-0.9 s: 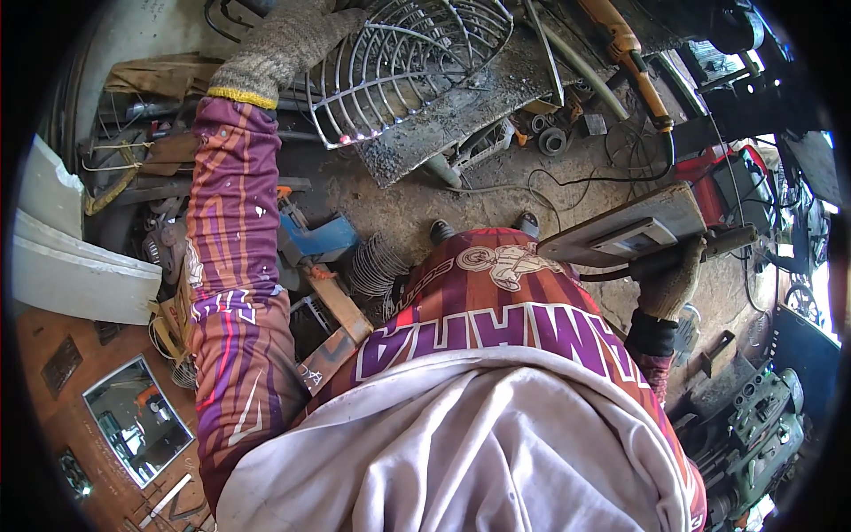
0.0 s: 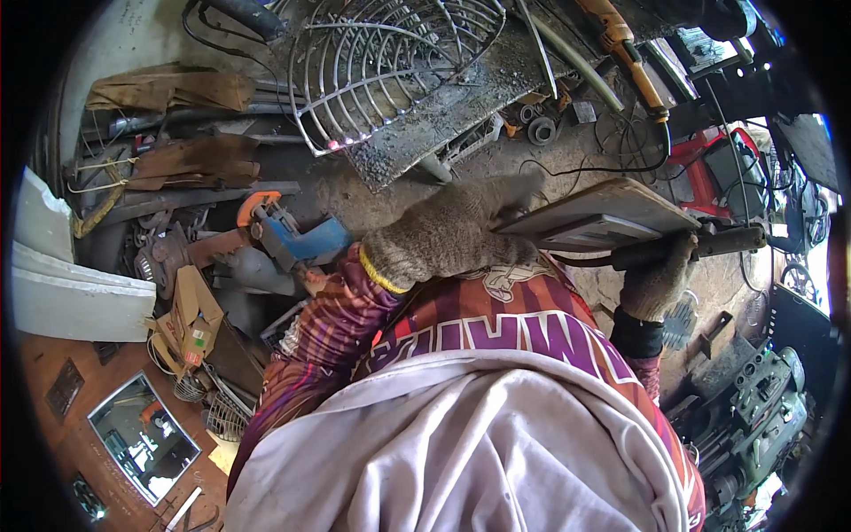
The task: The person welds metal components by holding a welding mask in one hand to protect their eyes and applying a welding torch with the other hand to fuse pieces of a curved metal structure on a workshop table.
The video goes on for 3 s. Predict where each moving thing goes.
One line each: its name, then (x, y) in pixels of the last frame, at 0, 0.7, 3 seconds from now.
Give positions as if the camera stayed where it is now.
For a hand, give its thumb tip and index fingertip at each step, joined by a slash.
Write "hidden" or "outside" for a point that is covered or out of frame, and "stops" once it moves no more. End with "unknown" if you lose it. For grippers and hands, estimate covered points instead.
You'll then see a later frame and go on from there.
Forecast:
flat handheld welding mask: (601, 218) (335, 243) (415, 154)
welding torch (electrode holder with rod): (691, 247) (606, 197) hidden
left hand: (536, 248)/(528, 194) (295, 300)/(278, 253) (272, 232)/(322, 231)
right hand: (693, 242)/(685, 219) (567, 230)/(584, 203) (536, 190)/(569, 162)

